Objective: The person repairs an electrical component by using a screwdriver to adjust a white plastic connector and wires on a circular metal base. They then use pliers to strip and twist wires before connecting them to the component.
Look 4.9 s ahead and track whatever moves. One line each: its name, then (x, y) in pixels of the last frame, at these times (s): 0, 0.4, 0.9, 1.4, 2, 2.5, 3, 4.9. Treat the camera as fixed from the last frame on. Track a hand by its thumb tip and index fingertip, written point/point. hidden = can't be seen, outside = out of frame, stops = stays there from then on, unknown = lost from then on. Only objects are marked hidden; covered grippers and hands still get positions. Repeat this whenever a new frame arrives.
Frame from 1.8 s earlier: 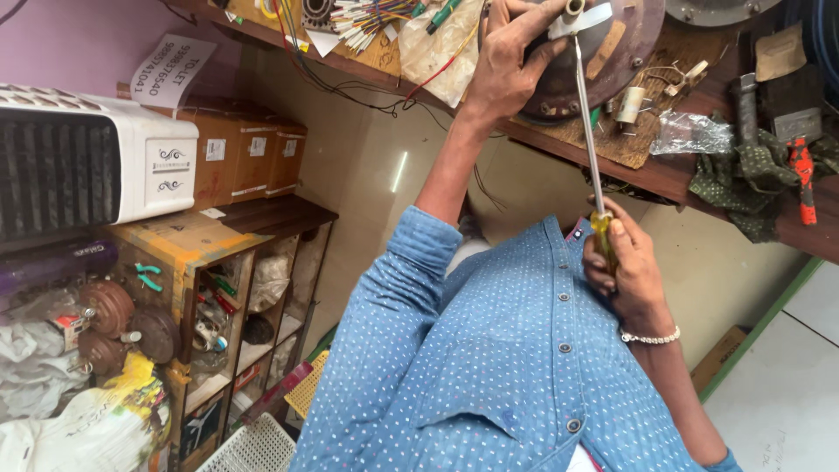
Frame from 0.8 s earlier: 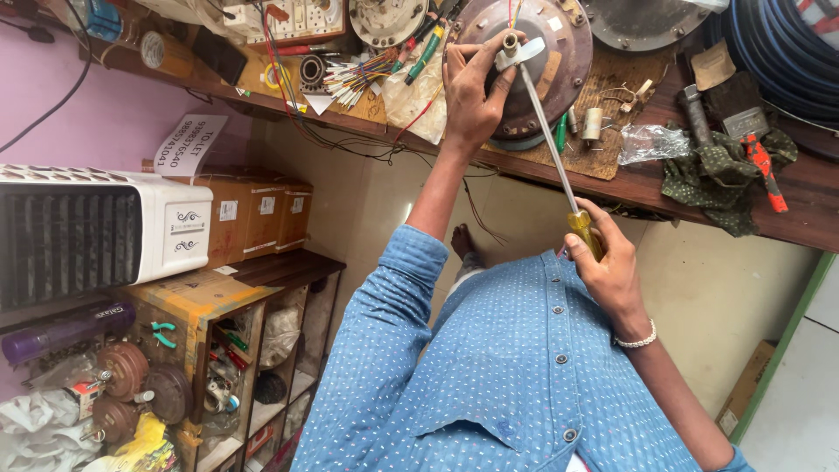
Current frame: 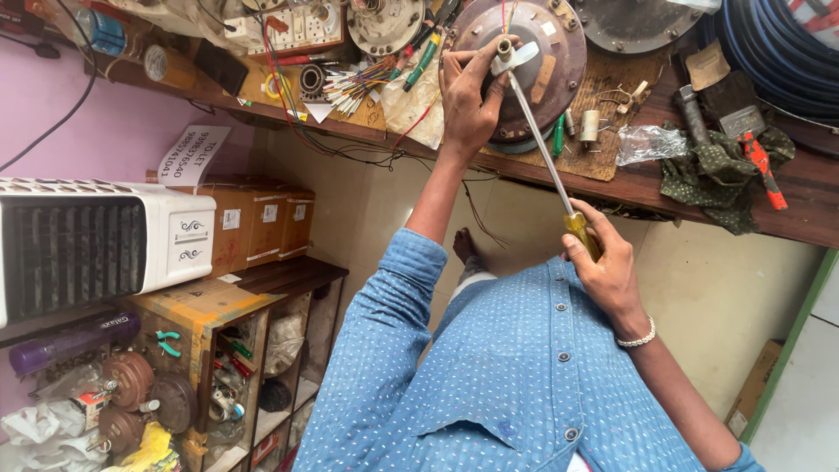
round brown fan motor with white connector and wires: (518, 66) (517, 63) (518, 64) (518, 64) (516, 66) (524, 72) (526, 84) (522, 97)
left hand: (511, 75)/(513, 40) (511, 74)/(513, 40) (511, 75)/(512, 40) (510, 74)/(512, 38) (509, 75)/(509, 37) (511, 81)/(512, 43) (504, 77)/(498, 49) (508, 76)/(506, 67)
right hand: (566, 238)/(572, 202) (566, 238)/(572, 201) (567, 236)/(573, 200) (568, 236)/(573, 201) (577, 228)/(577, 197) (573, 231)/(573, 201) (564, 229)/(566, 201) (581, 226)/(579, 200)

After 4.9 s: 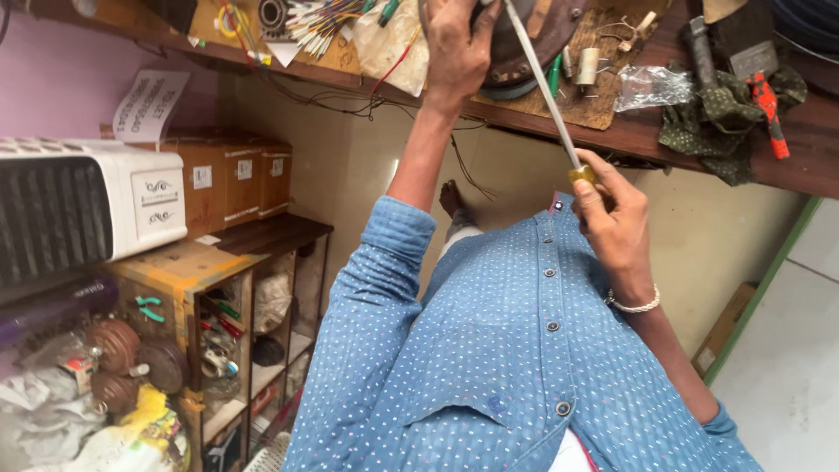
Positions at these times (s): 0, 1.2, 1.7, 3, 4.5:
long yellow-handled screwdriver: (568, 142) (555, 146) (683, 111) (656, 78) (656, 78)
round brown fan motor with white connector and wires: (514, 29) (519, 21) (511, 14) outside outside
small cylindrical capacitor: (587, 66) (587, 66) (587, 66) (567, 72) (667, 23)
left hand: (497, 3)/outside (495, 5)/outside outside (481, 20)/outside outside
right hand: (577, 182)/(576, 152) (589, 175)/(543, 170) (660, 162)/(698, 132) (562, 82)/(576, 61) (592, 69)/(594, 55)

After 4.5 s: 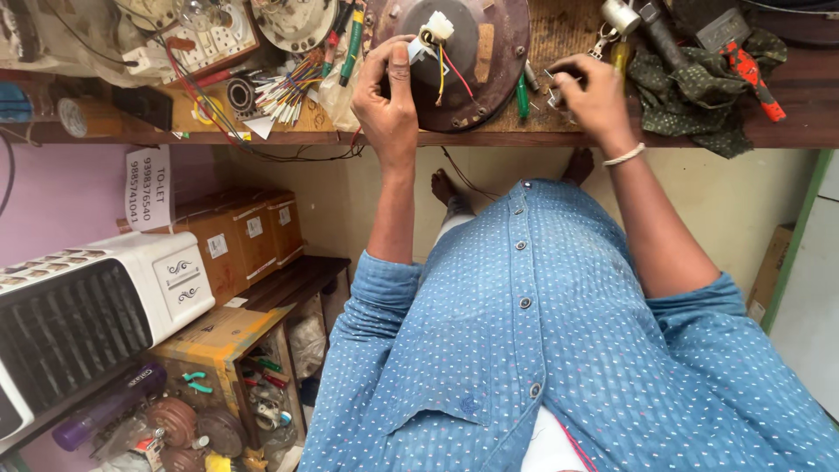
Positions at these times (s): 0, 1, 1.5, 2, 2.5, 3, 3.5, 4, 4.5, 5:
small green-handled screwdriver: (522, 94) (546, 62) (537, 53) (513, 51) (523, 46) (514, 42) (508, 41) (528, 34) (511, 49) (520, 54)
round brown fan motor with white connector and wires: (448, 50) (456, 40) (458, 31) (460, 47) (449, 45) (440, 46) (442, 48) (438, 54) (446, 59) (449, 61)
left hand: (400, 50)/(408, 45) (431, 62)/(437, 22) (426, 56)/(423, 22) (424, 62)/(419, 30) (419, 64)/(418, 32) (413, 63)/(413, 32) (416, 63)/(416, 30) (414, 69)/(416, 36) (420, 70)/(423, 37) (428, 69)/(434, 34)
right hand: (557, 75)/(557, 62) (516, 61)/(520, 51) (508, 56)/(515, 47) (507, 34)/(501, 70) (503, 67)/(523, 42) (491, 69)/(517, 38) (484, 58)/(510, 31) (492, 51)/(498, 25) (483, 73)/(517, 48) (498, 74)/(516, 34)

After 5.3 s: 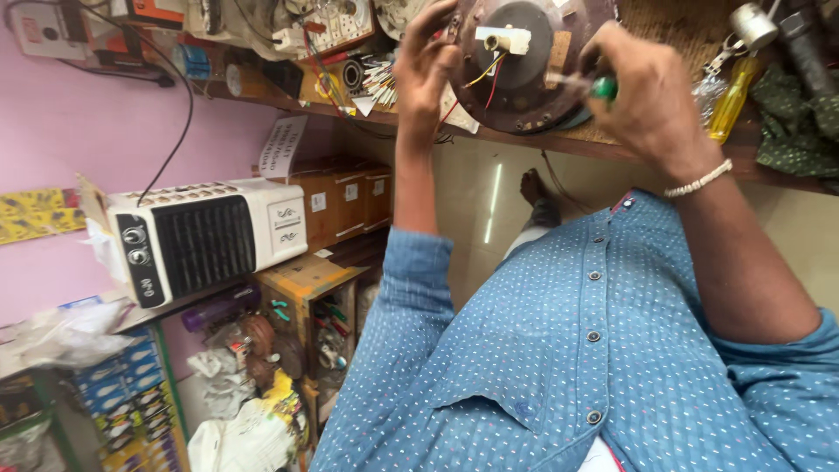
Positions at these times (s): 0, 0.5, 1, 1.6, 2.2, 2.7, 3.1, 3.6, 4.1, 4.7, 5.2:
small green-handled screwdriver: (599, 87) (524, 123) (536, 86) (519, 98) (522, 93) (566, 61) (556, 68) (558, 69) (559, 73) (543, 76) (601, 27)
round brown fan motor with white connector and wires: (527, 52) (527, 52) (527, 52) (527, 52) (527, 52) (527, 52) (527, 52) (527, 52) (527, 52) (527, 52) (537, 15)
left hand: (457, 50)/(453, 13) (493, 116)/(492, 106) (464, 89)/(484, 111) (478, 92)/(484, 98) (484, 96)/(479, 93) (495, 88)/(473, 61) (501, 85)/(493, 56) (503, 68)/(498, 60) (507, 74)/(506, 65) (506, 64)/(499, 51) (506, 46)/(498, 11)
right hand: (572, 81)/(589, 62) (509, 131)/(483, 98) (500, 85)/(500, 77) (487, 95)/(488, 83) (492, 88)/(491, 77) (518, 58)/(525, 55) (515, 62)/(515, 54) (512, 69)/(539, 55) (512, 69)/(526, 39) (513, 69)/(513, 59) (559, 14)/(558, 11)

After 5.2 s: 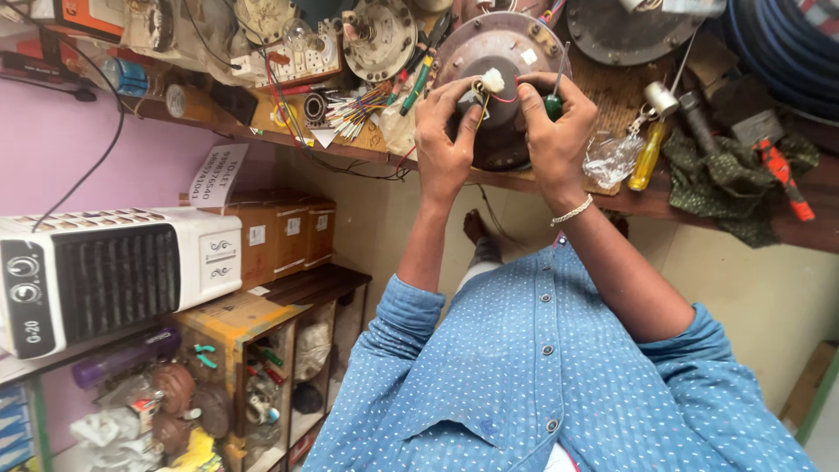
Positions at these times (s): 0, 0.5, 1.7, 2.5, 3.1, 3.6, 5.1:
small green-handled screwdriver: (553, 102) (543, 102) (542, 104) (541, 99) (538, 93) (652, 116) (587, 82)
round brown fan motor with white connector and wires: (501, 87) (492, 99) (491, 104) (493, 112) (491, 111) (497, 103) (504, 96)
left hand: (477, 109)/(472, 80) (476, 105)/(468, 80) (472, 105)/(469, 85) (473, 109)/(472, 87) (505, 121)/(487, 73) (506, 114)/(488, 73) (509, 108)/(501, 77)
right hand: (521, 89)/(519, 86) (518, 90)/(518, 83) (517, 101)/(509, 94) (516, 98)/(511, 92) (514, 88)/(519, 82) (644, 125)/(685, 81) (573, 70)/(603, 69)

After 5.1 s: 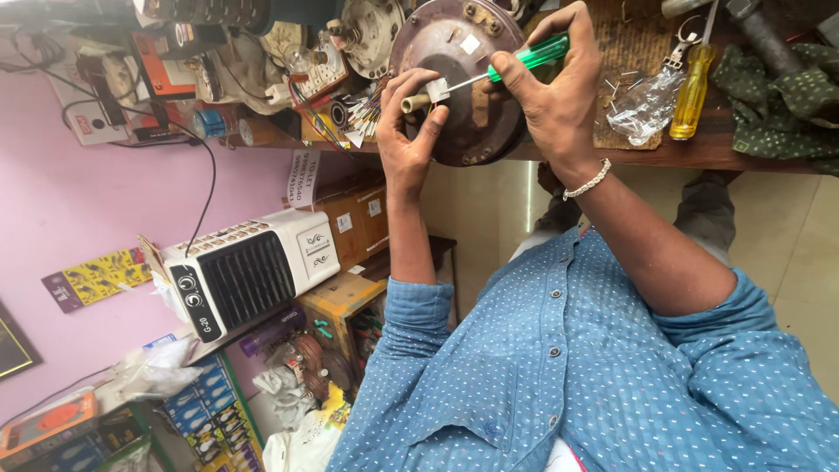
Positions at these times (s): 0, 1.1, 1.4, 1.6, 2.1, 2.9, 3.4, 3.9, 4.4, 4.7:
small green-handled screwdriver: (522, 60) (515, 56) (510, 57) (504, 54) (522, 62) (520, 67) (530, 79) (530, 81) (533, 75) (522, 75)
right hand: (499, 53)/(539, 39) (484, 67)/(518, 0) (481, 69)/outside (478, 70)/(508, 0) (489, 69)/(524, 17) (500, 76)/(527, 34) (508, 87)/(536, 47) (501, 83)/(538, 36) (512, 80)/(541, 40) (498, 90)/(534, 34)

